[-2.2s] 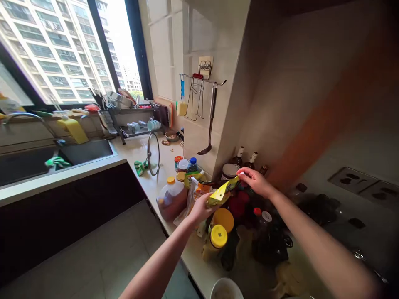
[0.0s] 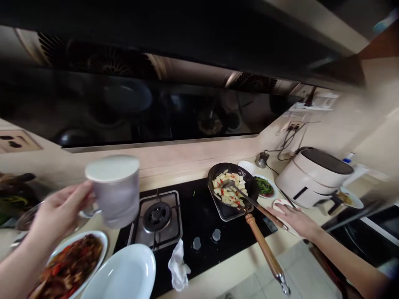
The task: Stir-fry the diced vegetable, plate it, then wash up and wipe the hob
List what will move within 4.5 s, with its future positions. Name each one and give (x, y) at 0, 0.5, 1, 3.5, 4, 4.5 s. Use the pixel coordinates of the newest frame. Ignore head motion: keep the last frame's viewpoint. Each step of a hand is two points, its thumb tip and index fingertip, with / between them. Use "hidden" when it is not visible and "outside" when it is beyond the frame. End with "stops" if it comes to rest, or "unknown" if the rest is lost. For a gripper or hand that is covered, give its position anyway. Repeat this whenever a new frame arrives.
clear plastic pitcher with white lid: hidden (220, 208) (231, 199) (123, 201) (113, 199) (104, 197)
metal spatula with wooden handle: (252, 203) (276, 190) (275, 192) hidden hidden (257, 173)
right hand: (288, 216)/(268, 208) (290, 194)/(285, 192) (294, 190)/(286, 191) unknown

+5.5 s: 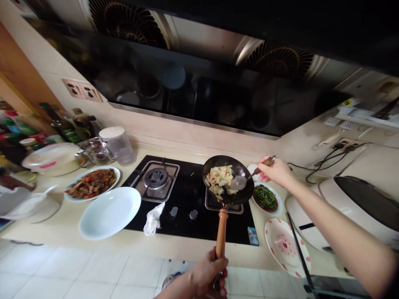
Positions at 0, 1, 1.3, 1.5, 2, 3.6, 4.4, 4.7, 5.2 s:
metal spatula with wooden handle: (253, 174) (256, 171) (247, 170) (262, 172) (251, 172) (253, 203) (254, 178) (251, 181) (252, 169)
left hand: (232, 255)/(223, 256) (220, 255)/(215, 253) unknown
right hand: (256, 167)/(256, 166) (259, 173)/(255, 173) (255, 172)/(252, 171) (265, 170)/(264, 171) (258, 164)/(258, 167) (276, 228)/(262, 223) (264, 170)/(261, 171) (259, 179)/(257, 179) (258, 165)/(258, 165)

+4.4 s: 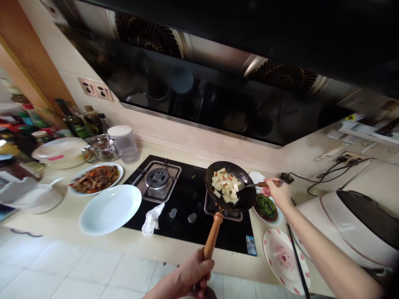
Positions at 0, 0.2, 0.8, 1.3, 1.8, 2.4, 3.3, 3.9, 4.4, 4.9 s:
metal spatula with wooden handle: (256, 184) (253, 188) (254, 176) (247, 177) (251, 180) (247, 207) (252, 184) (240, 209) (257, 185) (257, 205)
right hand: (266, 177)/(263, 178) (261, 186)/(259, 186) (261, 172)/(260, 172) (255, 170)/(256, 174) (257, 176)/(256, 178) (262, 228)/(249, 224) (263, 181)/(261, 182) (248, 216)/(241, 220) (265, 180)/(261, 182) (271, 210)/(268, 208)

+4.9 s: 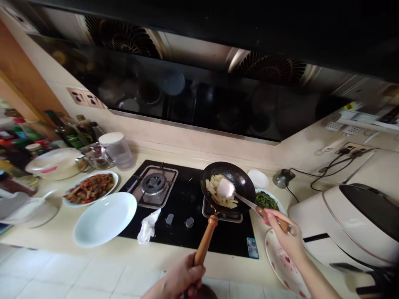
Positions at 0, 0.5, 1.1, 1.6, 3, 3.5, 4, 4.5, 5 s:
metal spatula with wooden handle: (254, 207) (265, 212) (244, 203) (238, 199) (244, 205) stops
pair of black chopsticks: (305, 267) (305, 267) (305, 267) (305, 267) (330, 253) (255, 227) (242, 224) (235, 218) (241, 212)
left hand: (206, 269)/(203, 263) (209, 266)/(202, 264) (206, 263)/(195, 262) (205, 261)/(194, 262) (190, 243)/(196, 255) (189, 245)/(197, 256) (188, 249)/(195, 256) (188, 250)/(193, 258) (188, 252)/(193, 258)
right hand: (267, 213)/(265, 210) (277, 221)/(275, 217) (258, 225)/(246, 218) (250, 220)/(241, 217) (329, 256)/(332, 252) (252, 226)/(251, 225) (240, 225)/(238, 224) (236, 218)/(233, 216) (241, 211)/(239, 211)

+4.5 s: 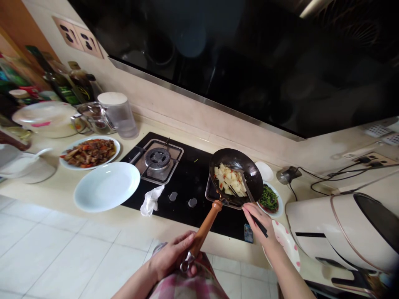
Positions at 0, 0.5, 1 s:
pair of black chopsticks: (248, 211) (254, 206) (256, 211)
right hand: (247, 211)/(243, 208) (253, 205)/(250, 204) (255, 211)/(253, 208)

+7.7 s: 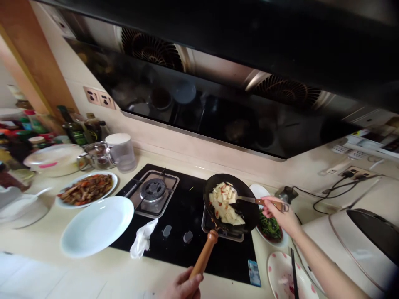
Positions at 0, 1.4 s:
metal spatula with wooden handle: (257, 201) (263, 189)
right hand: (266, 202)/(262, 201) (268, 189)/(267, 189)

